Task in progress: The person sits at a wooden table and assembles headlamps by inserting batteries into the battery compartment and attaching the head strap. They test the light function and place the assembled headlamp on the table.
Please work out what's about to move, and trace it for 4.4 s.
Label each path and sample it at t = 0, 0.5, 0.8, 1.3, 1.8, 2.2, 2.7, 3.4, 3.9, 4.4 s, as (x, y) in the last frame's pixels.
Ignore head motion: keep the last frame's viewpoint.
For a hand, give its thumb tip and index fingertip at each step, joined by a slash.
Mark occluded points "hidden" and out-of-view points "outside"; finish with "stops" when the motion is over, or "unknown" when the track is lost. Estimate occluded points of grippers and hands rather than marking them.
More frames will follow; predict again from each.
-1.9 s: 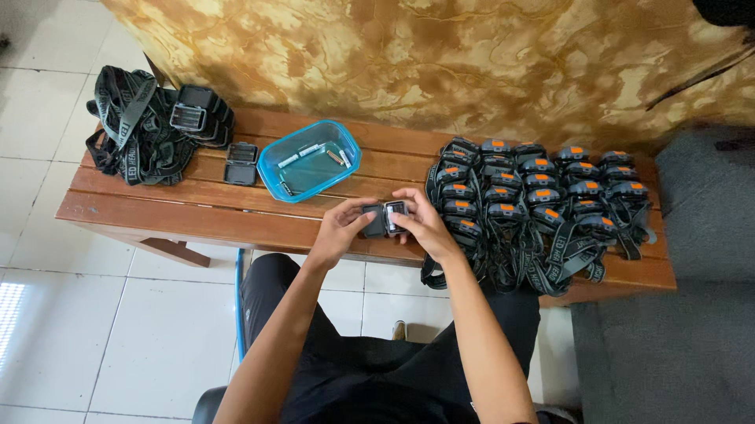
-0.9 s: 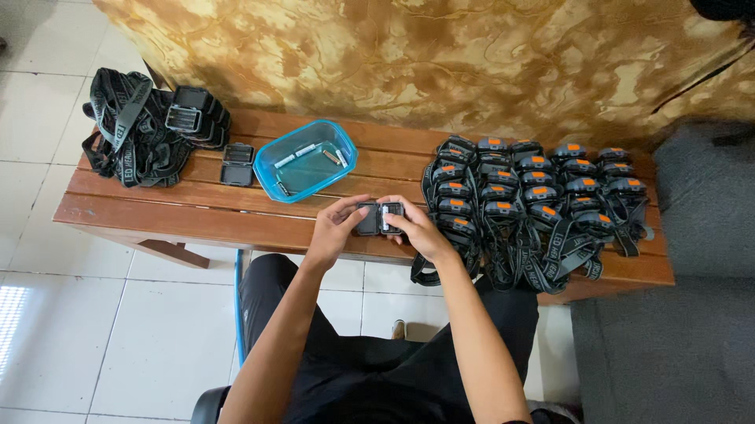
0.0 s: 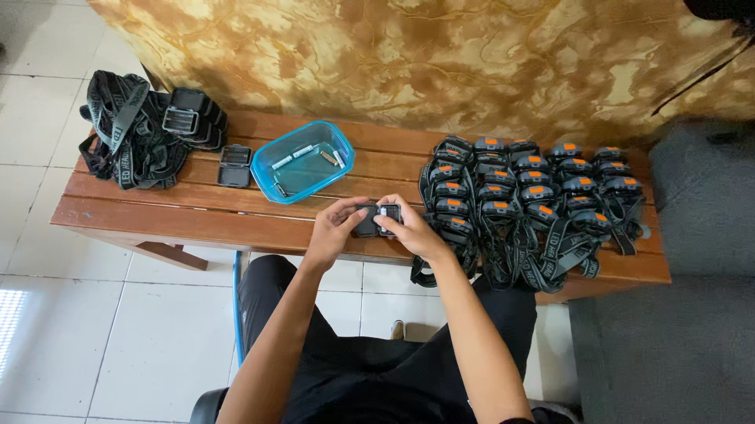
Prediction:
black and grey headlamp with orange button: (377, 220) (376, 219) (377, 217) (371, 214) (360, 212) (362, 209) (358, 208) (356, 206) (353, 203) (362, 207)
white AAA battery: (382, 218) (381, 215) (381, 215) (376, 213) (364, 211) (362, 206) (359, 203) (355, 200) (356, 200) (368, 204)
white AAA battery: (339, 158) (339, 158) (339, 158) (339, 158) (339, 158) (339, 158) (339, 158) (369, 182) (391, 199) (391, 200)
left hand: (370, 210)/(370, 193) (368, 210)/(368, 194) (364, 208)/(365, 193) (355, 206)/(356, 191) (364, 206)/(362, 195) (363, 203)/(361, 190) (363, 201)/(361, 188) (349, 196)/(334, 180) (360, 200)/(351, 180) (370, 205)/(363, 196)
right hand: (378, 217)/(377, 203) (375, 222)/(378, 204) (378, 221)/(377, 203) (385, 216)/(386, 197) (385, 213)/(370, 191) (342, 160)/(340, 152) (339, 165)/(340, 159) (312, 164)/(316, 162) (390, 194)/(398, 188) (391, 198)/(399, 189)

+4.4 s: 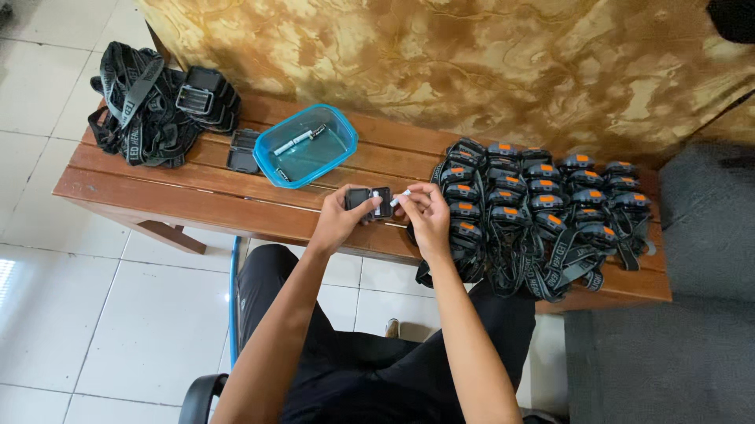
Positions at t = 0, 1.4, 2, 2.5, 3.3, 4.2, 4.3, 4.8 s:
black and grey headlamp with orange button: (370, 203) (351, 185) (376, 189) stops
white AAA battery: (376, 200) (354, 187) (379, 194) (378, 195) (378, 200) stops
white AAA battery: (400, 198) (401, 194) (392, 198) (379, 202) stops
left hand: (378, 201)/(372, 192) (349, 184)/(355, 185) (365, 195)/(375, 197) (363, 190)/(375, 195) (362, 190)/(375, 200) (378, 204)/(379, 201) (375, 200)/(376, 202) (381, 208)/(377, 200)
right hand: (401, 196)/(409, 188) (411, 194)/(414, 189) (398, 199)/(402, 193) (390, 208)/(393, 202) (382, 212)/(397, 197) (384, 211)/(394, 188) stops

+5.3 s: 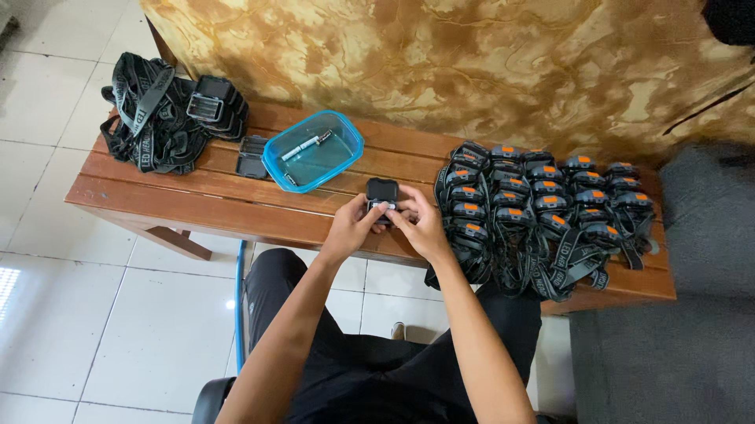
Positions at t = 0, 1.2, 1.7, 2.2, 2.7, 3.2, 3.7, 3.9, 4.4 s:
black and grey headlamp with orange button: (381, 199) (395, 192) (391, 197) (384, 200) (383, 200) (382, 196) (390, 188) (405, 200) (410, 224)
white AAA battery: (381, 204) (395, 195) (391, 200) (390, 202) (388, 202) (382, 199) (395, 191) (406, 204) (401, 231)
white AAA battery: (381, 208) (392, 201) (389, 206) (392, 208) (391, 207) (384, 206) (396, 197) (406, 211) (395, 236)
white AAA battery: (291, 153) (295, 151) (364, 180) (380, 204) (423, 192) (413, 198) hidden hidden hidden
left hand: (384, 206)/(382, 205) (283, 150)/(284, 155) (364, 179)/(357, 174) (370, 198)/(372, 201) (390, 210)/(370, 198) (393, 221)/(379, 194) (400, 220)/(384, 181) (401, 235)/(389, 188) (377, 233)/(380, 187)
right hand: (390, 214)/(397, 185) (399, 204)/(415, 179) (395, 204)/(403, 184) (404, 206)/(403, 191) (426, 198)/(424, 179) (412, 202)/(414, 188) (412, 210)/(412, 198) (412, 221)/(417, 204) (411, 213)/(425, 193)

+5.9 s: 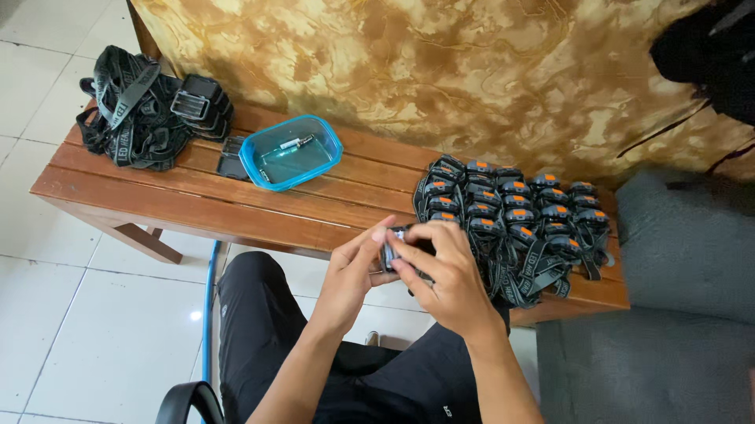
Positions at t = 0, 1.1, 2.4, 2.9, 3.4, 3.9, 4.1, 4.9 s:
black and grey headlamp with orange button: (401, 247) (408, 244) (369, 212) (374, 204) (381, 208) stops
left hand: (380, 234)/(395, 217) (396, 241)/(405, 217) (370, 203)/(371, 189) (369, 206)/(369, 187) (377, 216)/(372, 192) (381, 220)/(376, 199) stops
right hand: (397, 259)/(388, 244) (406, 260)/(424, 235) (368, 215)/(377, 204) (377, 212)/(387, 197) (382, 209)/(385, 194) (383, 208)/(382, 198) stops

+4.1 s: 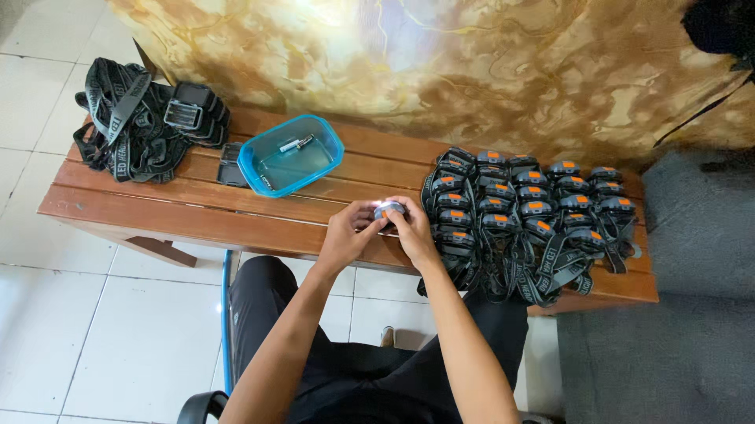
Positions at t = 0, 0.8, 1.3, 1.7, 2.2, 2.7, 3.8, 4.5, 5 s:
black and grey headlamp with orange button: (389, 213) (388, 214) (379, 205) stops
left hand: (387, 223)/(380, 202) (385, 221)/(379, 201) (360, 198)/(369, 190) (379, 211)/(373, 187) (382, 216)/(375, 188) (368, 202)/(371, 187) (363, 201)/(366, 186) (372, 214)/(374, 190) (374, 214)/(374, 195)
right hand: (390, 209)/(388, 199) (387, 209)/(385, 199) (393, 210)/(390, 193) (384, 202)/(384, 185) (383, 207)/(385, 197) (408, 198)/(406, 191) (398, 201)/(396, 202) (380, 208)/(384, 208) (378, 215)/(384, 213)

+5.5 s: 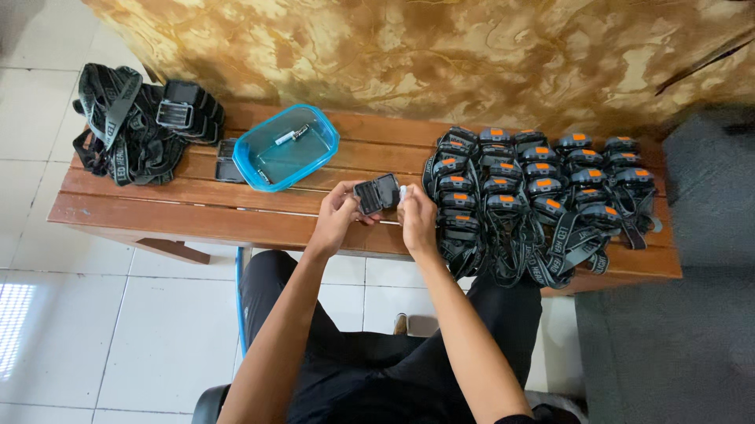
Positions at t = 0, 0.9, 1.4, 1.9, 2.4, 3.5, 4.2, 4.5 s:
left hand: (358, 199)/(367, 184) (364, 192)/(369, 177) (358, 190)/(364, 174) (349, 183)/(358, 177) (346, 189)/(357, 176) (352, 187)/(364, 176) (360, 188)/(376, 183) (359, 192)/(372, 186)
right hand: (406, 199)/(400, 207) (376, 188)/(369, 170) (363, 191)/(360, 180) (391, 211)/(373, 193) (401, 193)/(389, 192) (388, 205)/(381, 185) (364, 215)/(379, 181) (365, 213)/(381, 177)

